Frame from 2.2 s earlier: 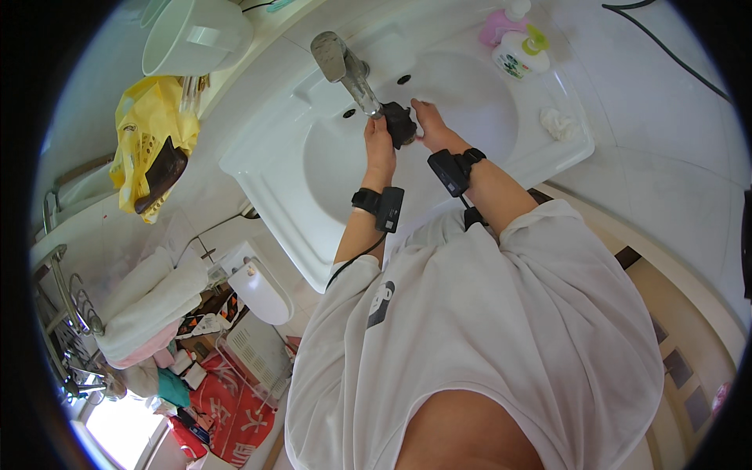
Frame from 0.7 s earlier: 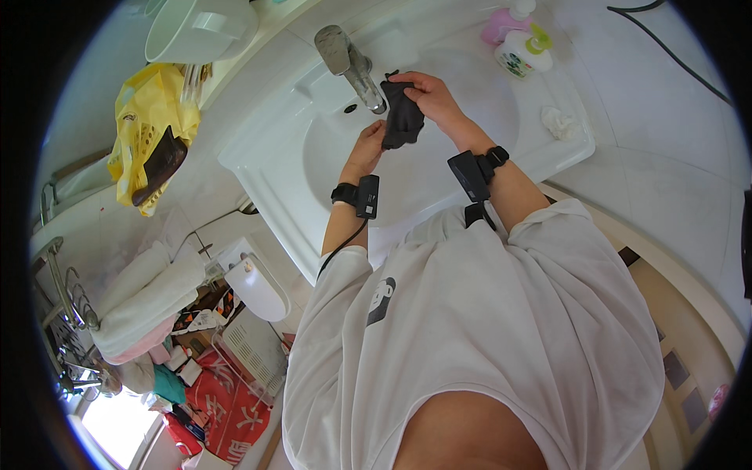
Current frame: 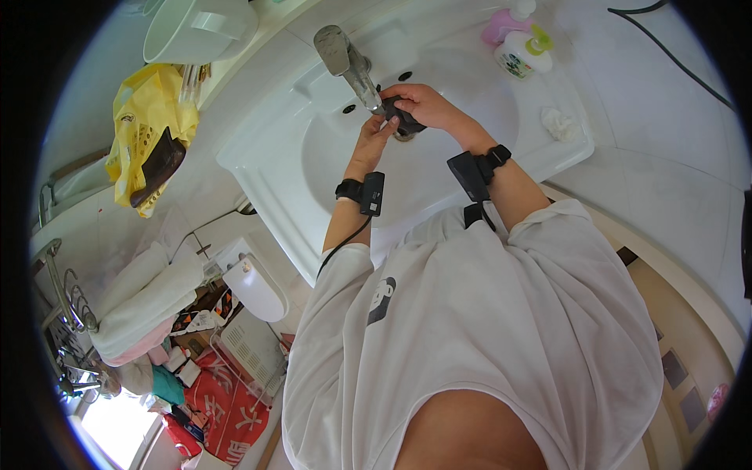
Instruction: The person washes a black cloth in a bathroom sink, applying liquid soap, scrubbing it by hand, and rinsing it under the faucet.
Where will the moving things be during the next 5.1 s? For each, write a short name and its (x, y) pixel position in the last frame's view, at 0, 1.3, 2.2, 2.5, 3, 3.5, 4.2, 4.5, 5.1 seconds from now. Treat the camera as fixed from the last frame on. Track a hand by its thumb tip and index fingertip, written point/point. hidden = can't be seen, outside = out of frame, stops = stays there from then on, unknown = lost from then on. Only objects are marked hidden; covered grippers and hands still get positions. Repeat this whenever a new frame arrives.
black cloth: (402, 117) (406, 110) (401, 113) (403, 115) (389, 124) (390, 110) (395, 117) (391, 121) (388, 130)
left hand: (397, 118)/(397, 115) (369, 120)/(359, 118) (367, 122)/(367, 117) (375, 109)/(387, 110) (361, 114)/(369, 120) (356, 112)/(352, 112) (385, 103)/(385, 101) (376, 102)/(369, 103) (370, 103)/(368, 109)
right hand: (399, 104)/(380, 98) (423, 83)/(430, 86) (411, 89)/(406, 94) (407, 87)/(400, 92) (392, 97)/(388, 105) (413, 103)/(424, 98) (409, 98)/(407, 102) (395, 107)/(382, 112) (394, 104)/(382, 111)

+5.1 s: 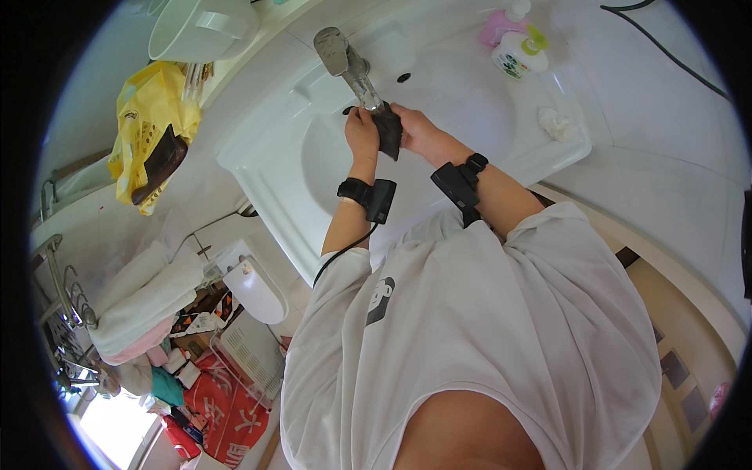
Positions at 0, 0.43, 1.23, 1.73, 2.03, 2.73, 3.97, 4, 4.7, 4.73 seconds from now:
black cloth: (389, 130) (399, 119) (403, 100) (406, 131) (401, 135) (401, 142) (401, 132) (401, 131) (400, 119) (399, 119)
left hand: (371, 103)/(369, 109) (377, 110)/(385, 110) (373, 89)/(355, 60) (392, 130)/(382, 109) (395, 134)/(383, 118) (394, 153)/(396, 128) (401, 136)/(392, 138) (402, 135)/(392, 137) (390, 127)/(384, 114) (385, 127)/(380, 115)
right hand: (395, 105)/(383, 112) (406, 92)/(388, 100) (416, 79)/(399, 86) (401, 147)/(394, 137) (403, 156)/(401, 143) (408, 151)/(410, 143) (409, 124)/(409, 124) (408, 123)/(409, 122) (405, 129)/(411, 118) (403, 130)/(410, 123)

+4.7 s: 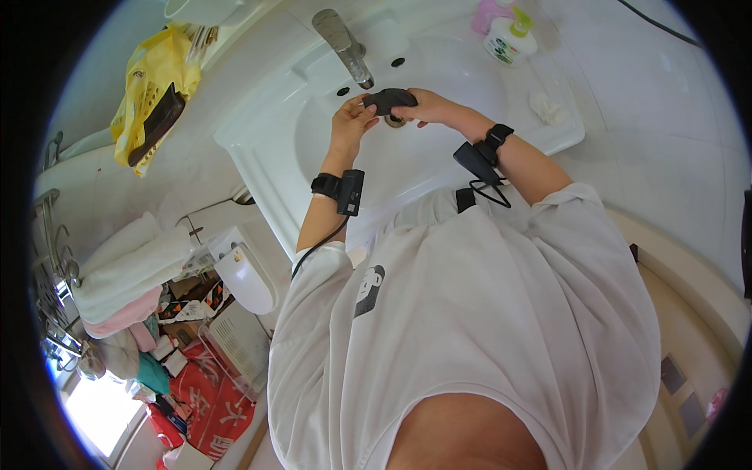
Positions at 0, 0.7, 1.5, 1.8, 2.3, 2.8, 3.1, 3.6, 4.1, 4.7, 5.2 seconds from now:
black cloth: (390, 101) (391, 95) (391, 102) (392, 100) (389, 87) (376, 88) (395, 97) (398, 107) (388, 102) (390, 106) (386, 94)
left hand: (376, 107)/(372, 97) (329, 78)/(336, 74) (336, 27)/(353, 42) (328, 38)/(349, 49) (390, 80)/(380, 68) (369, 79)/(366, 69) (386, 87)/(368, 74) (383, 102)/(379, 92) (376, 99)/(371, 87) (376, 95)/(383, 96) (350, 99)/(358, 95)
right hand: (393, 112)/(402, 106) (396, 75)/(384, 86) (395, 94)/(387, 82) (398, 90)/(386, 83) (396, 65)/(380, 76) (383, 80)/(366, 91) (392, 74)/(375, 82) (396, 83)/(391, 87) (396, 89)/(392, 91) (399, 84)/(396, 85) (414, 75)/(401, 81)

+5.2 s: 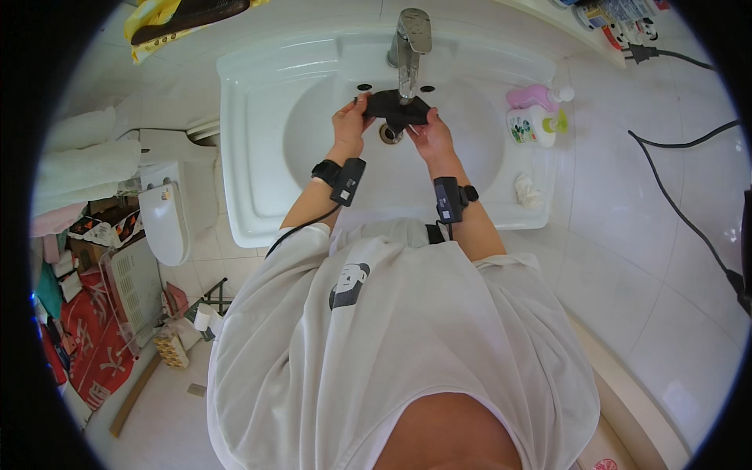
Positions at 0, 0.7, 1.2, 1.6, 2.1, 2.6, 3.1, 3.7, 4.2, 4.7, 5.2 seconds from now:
black cloth: (398, 109) (422, 122) (437, 103) (409, 108) (414, 116) (419, 114) (399, 119) (411, 120) (409, 110) (404, 115) (394, 115)
left hand: (365, 97)/(373, 96) (421, 113)/(416, 103) (423, 108)/(424, 100) (372, 103)/(363, 94) (390, 108)/(391, 104) (397, 95)/(400, 99) (392, 101)/(379, 90) (406, 104)/(406, 99) (405, 101)/(407, 102) (391, 84)/(405, 91) (383, 85)/(381, 86)
right hand: (432, 106)/(416, 105) (439, 104)/(418, 102) (424, 102)/(409, 97) (451, 97)/(433, 91) (446, 100)/(430, 98) (440, 102)/(433, 102) (410, 117)/(395, 109) (423, 104)/(401, 103) (431, 105)/(400, 98) (413, 102)/(410, 95) (399, 107)/(413, 107)

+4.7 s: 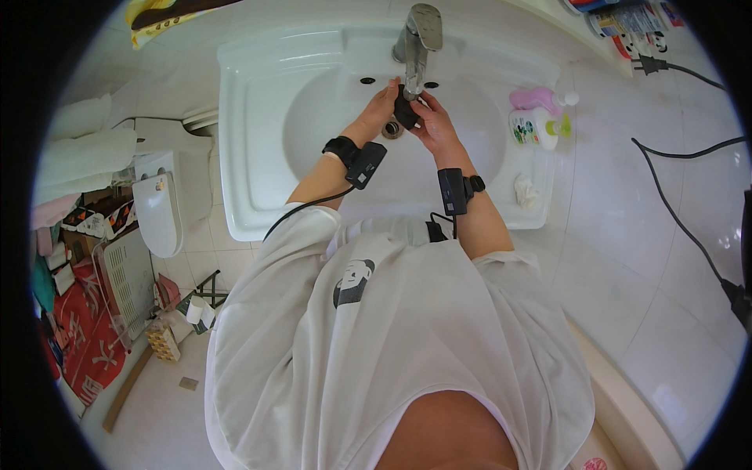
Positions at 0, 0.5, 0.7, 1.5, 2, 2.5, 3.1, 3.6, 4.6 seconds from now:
black cloth: (405, 110) (396, 109) (395, 109) (426, 117) (442, 120) (428, 111) (428, 105) (413, 107) (393, 117)
left hand: (394, 78)/(407, 86) (385, 79)/(383, 80) (390, 86)/(381, 73) (433, 112)/(422, 107) (441, 115)/(437, 95) (432, 111)/(437, 99) (416, 92)/(417, 90) (377, 87)/(391, 100) (387, 91)/(394, 98)
right hand: (415, 97)/(412, 90) (401, 102)/(415, 102) (405, 104)/(414, 106) (436, 96)/(418, 98) (442, 97)/(424, 92) (438, 102)/(418, 95) (444, 97)/(419, 91) (441, 90)/(439, 93) (393, 111)/(390, 110)

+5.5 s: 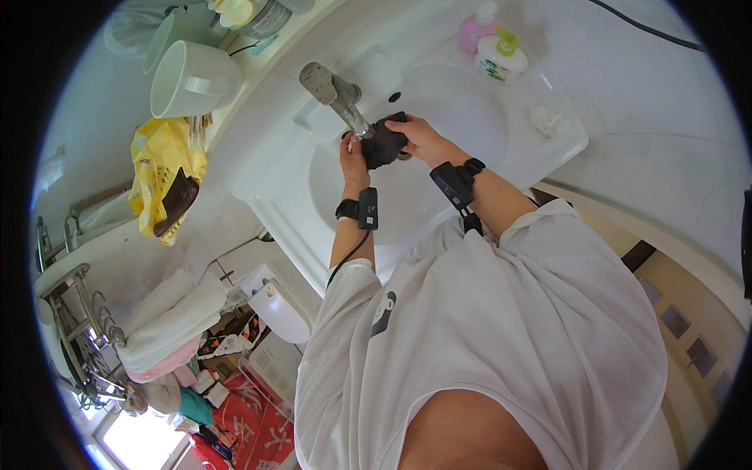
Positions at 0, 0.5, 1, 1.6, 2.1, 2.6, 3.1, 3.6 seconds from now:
black cloth: (384, 141) (399, 142) (390, 138) (387, 134) (381, 138) (386, 129) (383, 138) (388, 152)
left hand: (352, 134)/(361, 134) (390, 119)/(387, 135) (363, 135)/(355, 135) (373, 131)/(366, 128) (373, 121)/(369, 117) (393, 122)/(389, 113) (368, 121)/(378, 125) (375, 132)/(376, 122)
right hand: (389, 118)/(388, 122) (394, 118)/(391, 125) (407, 124)/(422, 110) (397, 106)/(404, 101) (383, 119)/(372, 123) (395, 108)/(383, 115) (392, 117)/(373, 126) (382, 117)/(370, 125)

